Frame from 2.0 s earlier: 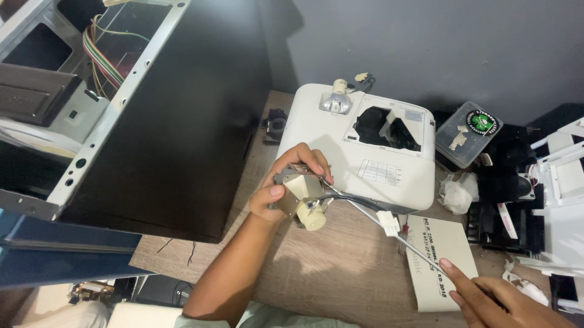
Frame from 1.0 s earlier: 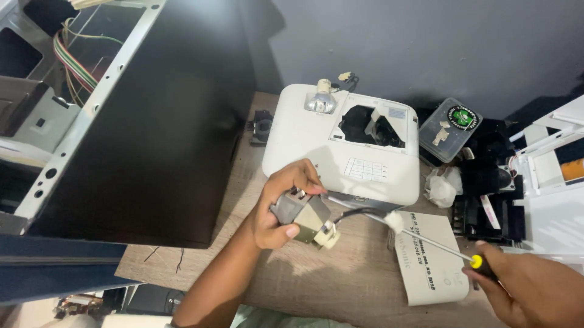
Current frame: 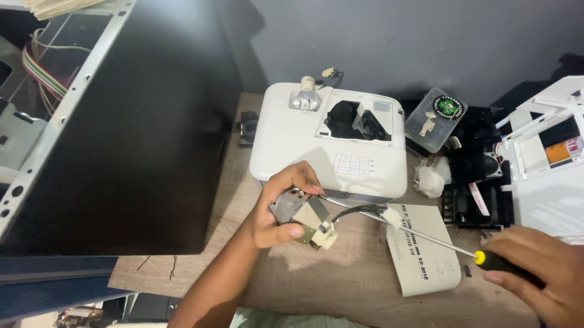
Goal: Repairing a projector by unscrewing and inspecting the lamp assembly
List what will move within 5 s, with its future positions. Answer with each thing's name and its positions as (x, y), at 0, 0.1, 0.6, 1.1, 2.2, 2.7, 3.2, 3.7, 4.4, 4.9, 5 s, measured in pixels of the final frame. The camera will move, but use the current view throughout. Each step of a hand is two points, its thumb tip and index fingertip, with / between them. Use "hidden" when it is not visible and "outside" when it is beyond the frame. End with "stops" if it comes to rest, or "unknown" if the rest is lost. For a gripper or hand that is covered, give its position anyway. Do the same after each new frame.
gray projector lamp assembly with cable: (303, 215) (307, 218) (310, 229) (315, 226) (314, 221) (317, 220) (316, 223) (309, 223) (336, 240) (350, 201) (344, 192)
long screwdriver with black and yellow handle: (435, 241) (436, 239) (433, 248) (444, 242) (441, 242) (450, 244) (447, 249) (444, 215) (437, 152) (479, 175) (479, 172)
left hand: (301, 227)/(315, 197) (306, 229)/(319, 199) (310, 238)/(324, 210) (314, 230)/(326, 206) (321, 225)/(326, 206) (320, 223)/(331, 207) (321, 227)/(329, 208) (310, 225)/(325, 202) (353, 270)/(343, 217) (351, 232)/(321, 169) (338, 221)/(330, 166)
right hand: (488, 272)/(481, 248) (490, 271)/(480, 254) (483, 266)/(470, 270) (489, 274)/(501, 231) (492, 274)/(486, 248) (516, 287)/(520, 238) (501, 284)/(518, 271) unknown

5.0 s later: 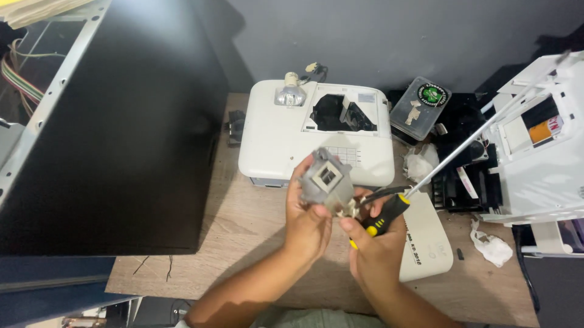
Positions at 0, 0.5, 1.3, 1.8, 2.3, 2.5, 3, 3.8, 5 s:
gray projector lamp assembly with cable: (328, 182) (279, 160) (275, 155) (275, 151) (272, 155) (273, 154) (273, 156) (272, 154) (285, 149)
long screwdriver with black and yellow handle: (456, 153) (393, 237) (343, 221) (341, 220) (340, 218) (342, 218) (340, 215) (340, 222) (355, 205)
left hand: (321, 210)/(314, 158) (246, 157)/(294, 129) (276, 145)/(294, 129) (246, 148)/(292, 125) (237, 143)/(289, 130) (247, 142)/(285, 130) (248, 145)/(283, 128) (247, 144)/(281, 132) (263, 141)/(285, 128)
right hand: (346, 222)/(373, 219) (397, 260)/(394, 234) (372, 268)/(370, 251) (367, 265)/(363, 247) (366, 261)/(364, 244) (368, 261)/(365, 243) (368, 261)/(365, 243) (367, 261)/(352, 250) (385, 236)/(383, 258)

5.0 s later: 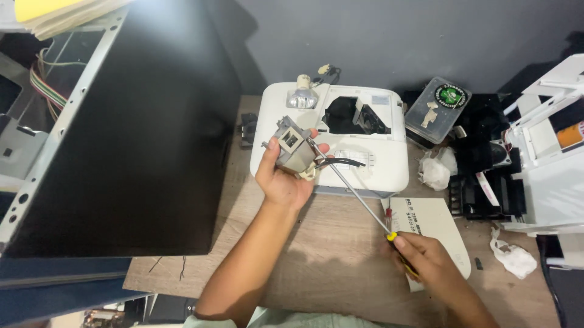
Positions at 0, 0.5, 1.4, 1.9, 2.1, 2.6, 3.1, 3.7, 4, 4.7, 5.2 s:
gray projector lamp assembly with cable: (295, 149) (292, 145) (283, 139) (276, 145) (279, 147) (278, 152) (212, 178) (214, 176) (207, 176) (182, 208) (182, 216)
long screwdriver with black and yellow handle: (366, 206) (369, 199) (365, 194) (363, 195) (365, 209) (365, 210) (347, 212) (346, 214) (313, 220) (267, 147) (348, 157)
left hand: (273, 140)/(296, 126) (270, 137)/(295, 124) (262, 132)/(288, 119) (255, 137)/(282, 122) (257, 138)/(282, 125) (254, 146)/(286, 131) (178, 180)/(214, 152) (182, 178)/(217, 150) (174, 179)/(209, 149) (140, 213)/(187, 173) (137, 222)/(189, 179)
right hand: (396, 237)/(395, 260) (390, 227)/(407, 224) (397, 228)/(389, 239) (394, 236)/(393, 220) (401, 242)/(387, 253) (382, 249)/(397, 240) (395, 236)/(382, 212) (392, 230)/(389, 223) (356, 231)/(345, 214) (302, 164)/(302, 152) (349, 199)/(353, 199)

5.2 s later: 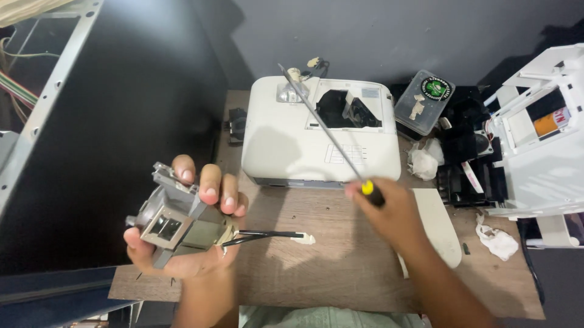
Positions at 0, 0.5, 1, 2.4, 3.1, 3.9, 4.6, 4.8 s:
gray projector lamp assembly with cable: (181, 224) (188, 183) (219, 138) (225, 107) (288, 129) (302, 118) (301, 114) (306, 116)
long screwdriver with black and yellow handle: (342, 153) (304, 223) (441, 96) (439, 82) (397, 191) (384, 179) (382, 183) (378, 186)
white projector: (321, 131) (321, 131) (317, 130) (325, 106) (327, 110) stops
left hand: (131, 235)/(185, 184) (144, 179)/(197, 148) (196, 131)/(224, 117) (198, 104)/(223, 89) (264, 113)/(299, 109) (281, 103)/(309, 99) (281, 102)/(307, 95) (286, 105)/(311, 96)
right hand: (345, 195)/(348, 195) (345, 238)/(335, 218) (400, 153)/(403, 139) (401, 130)/(406, 117) (425, 226)/(424, 204) (411, 221)/(407, 197) (421, 226)/(391, 215) (407, 220)/(385, 210)

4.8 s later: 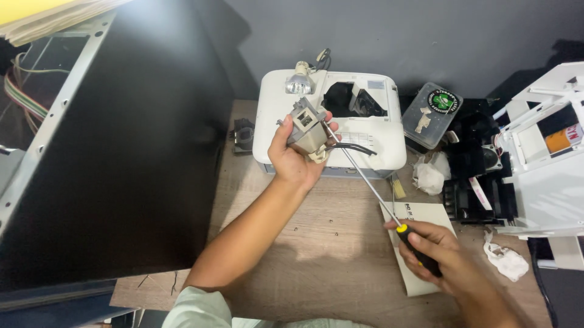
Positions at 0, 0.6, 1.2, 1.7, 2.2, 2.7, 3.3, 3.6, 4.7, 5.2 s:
gray projector lamp assembly with cable: (308, 129) (304, 129) (304, 129) (308, 133) (308, 131) (309, 135) (310, 134) (311, 134) (318, 131) (329, 141)
long screwdriver with black and yellow handle: (381, 201) (379, 192) (380, 190) (384, 193) (387, 190) (384, 195) (382, 196) (383, 194) (363, 227) (360, 245)
left hand: (289, 119)/(314, 109) (283, 121)/(310, 112) (284, 121)/(309, 112) (288, 122)/(316, 113) (289, 121)/(313, 113) (293, 124)/(316, 116) (294, 126)/(318, 116) (294, 125)/(320, 117) (306, 114)/(333, 115) (326, 120)/(348, 129)
right hand: (410, 237)/(388, 226) (412, 228)/(403, 223) (405, 230)/(403, 224) (403, 226)/(415, 225) (404, 221)/(412, 211) (397, 228)/(399, 206) (387, 226)/(394, 204) (401, 217)/(391, 215) (369, 284)/(353, 249) (367, 318)/(354, 303)

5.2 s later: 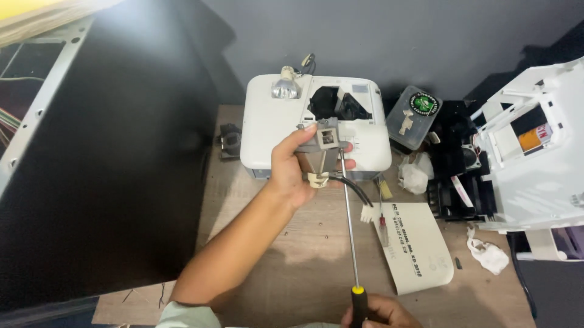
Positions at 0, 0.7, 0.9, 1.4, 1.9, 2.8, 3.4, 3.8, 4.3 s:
gray projector lamp assembly with cable: (320, 149) (316, 146) (314, 146) (322, 152) (320, 150) (321, 156) (324, 162) (322, 162) (314, 160)
long screwdriver with black and yellow handle: (353, 251) (375, 230) (375, 223) (384, 216) (383, 217) (386, 216) (393, 215) (390, 214) (388, 217)
left hand: (316, 128)/(338, 136) (302, 130)/(329, 129) (301, 131)/(326, 130) (310, 142)/(328, 131) (307, 140)/(325, 131) (311, 147)/(324, 135) (313, 154)/(329, 141) (310, 152)/(329, 144) (296, 148)/(318, 138)
right hand: (363, 323)/(349, 309) (394, 270)/(381, 277) (384, 265)/(393, 260) (388, 251)/(406, 251) (389, 253)/(395, 234) (402, 243)/(400, 237) (410, 239)/(399, 232) (405, 238)/(405, 236) (402, 242)/(400, 242)

